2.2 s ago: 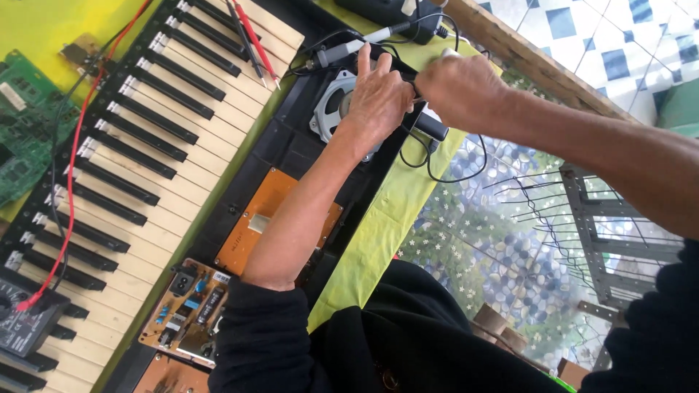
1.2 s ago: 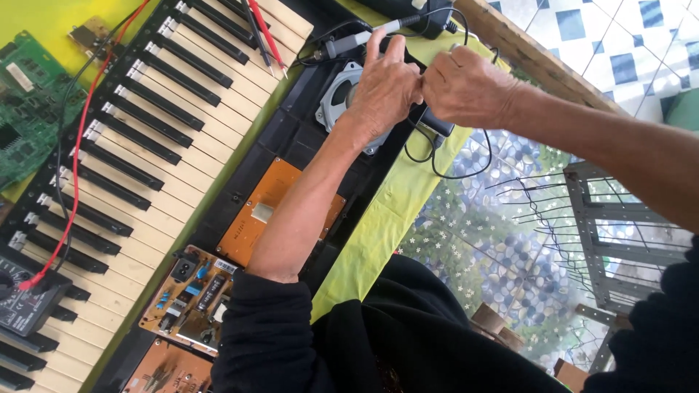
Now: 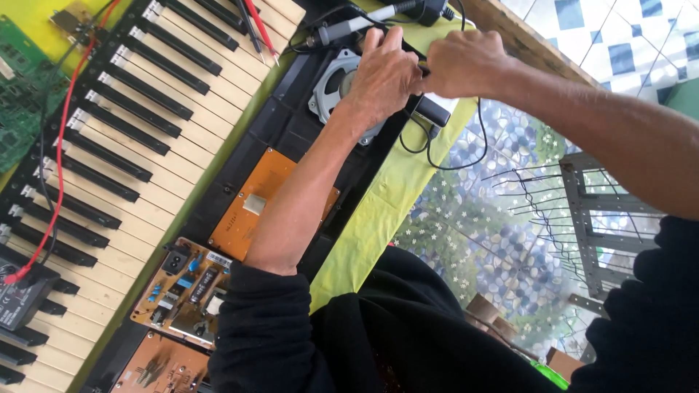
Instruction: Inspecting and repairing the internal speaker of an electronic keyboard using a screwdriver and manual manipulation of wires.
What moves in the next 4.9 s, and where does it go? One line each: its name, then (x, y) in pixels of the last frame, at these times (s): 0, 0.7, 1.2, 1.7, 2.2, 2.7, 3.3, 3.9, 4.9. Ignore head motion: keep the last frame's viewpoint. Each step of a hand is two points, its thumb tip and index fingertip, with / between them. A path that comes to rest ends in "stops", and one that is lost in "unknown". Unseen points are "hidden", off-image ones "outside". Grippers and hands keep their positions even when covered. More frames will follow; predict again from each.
clear-handled screwdriver: (423, 72) (403, 90) (410, 86) (417, 86) (346, 39) (348, 23) (339, 41) (334, 38) (335, 32)
left hand: (398, 70)/(397, 91) (329, 80)/(327, 91) (305, 149)/(298, 155) (311, 145)/(305, 144) (332, 64)/(328, 61) (329, 49)/(332, 42) (315, 84)/(336, 66) (319, 86)/(333, 68) (318, 82)/(336, 56)
right hand: (401, 92)/(451, 83) (426, 90)/(445, 108) (434, 81)/(451, 96) (441, 81)/(455, 97) (324, 41)/(330, 35) (343, 28)/(346, 30) (346, 47)/(351, 48) (345, 46)/(342, 37) (348, 47)/(359, 38)

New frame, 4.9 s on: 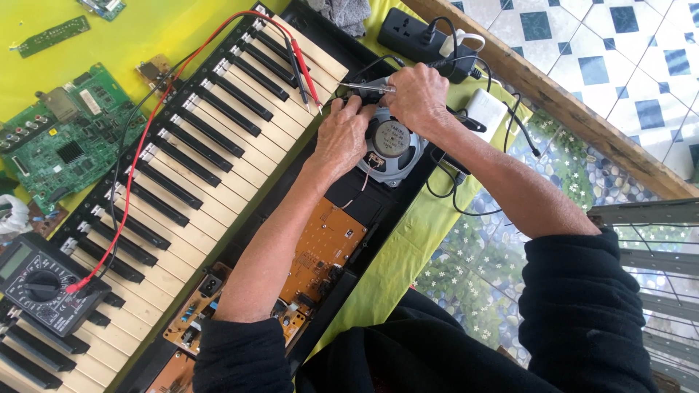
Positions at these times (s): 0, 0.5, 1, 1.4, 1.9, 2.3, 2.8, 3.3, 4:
left hand: (355, 129)/(373, 108) (355, 129)/(373, 107) (360, 125)/(377, 104) (361, 125)/(377, 111) (368, 122)/(378, 107) (362, 122)/(378, 106) (366, 127)/(379, 111) (380, 122)/(380, 110) (378, 130)/(377, 113)

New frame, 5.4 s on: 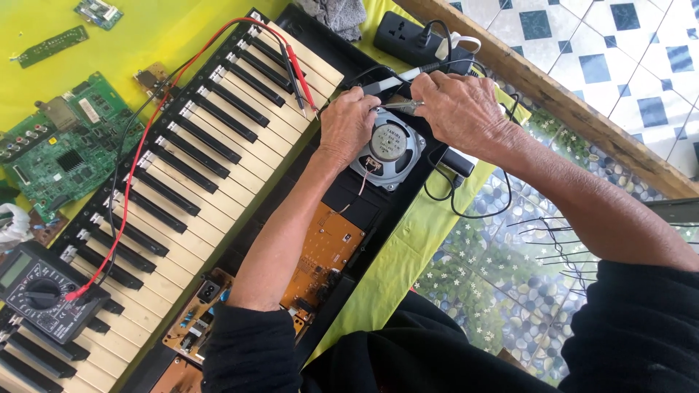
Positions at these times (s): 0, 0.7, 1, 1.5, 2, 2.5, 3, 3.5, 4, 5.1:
clear-handled screwdriver: (405, 106) (404, 104) (401, 103) (381, 101) (381, 98) (382, 96) (382, 93) (377, 102) (382, 98) hidden
left hand: (376, 110)/(377, 102) (379, 110)/(378, 102) (382, 107)/(377, 104) (381, 107)/(372, 106) (381, 108)/(373, 106) (381, 108)/(379, 106) (377, 104)/(376, 109) (365, 109)/(376, 105) (390, 100)/(391, 92) (401, 95)/(389, 106)
right hand: (416, 107)/(423, 93) (415, 108)/(419, 91) (410, 104)/(422, 91) (398, 98)/(409, 93) (400, 88)/(401, 87) (388, 100)/(409, 93) (378, 102)/(405, 86) (393, 90)/(397, 93) (397, 85)/(407, 94) (380, 94)/(407, 79)

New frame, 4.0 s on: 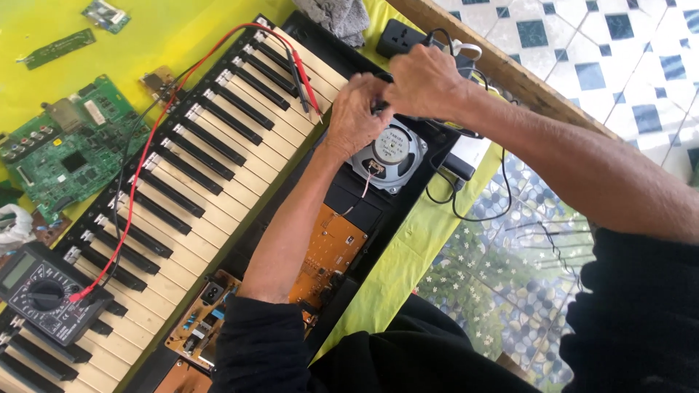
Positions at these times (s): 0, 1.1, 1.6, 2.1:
left hand: (390, 104)/(390, 96) (400, 100)/(389, 110) (395, 101)/(384, 113) (393, 96)/(390, 112)
right hand: (397, 89)/(407, 98) (380, 98)/(407, 84) (396, 87)/(414, 86) (399, 98)/(419, 83)

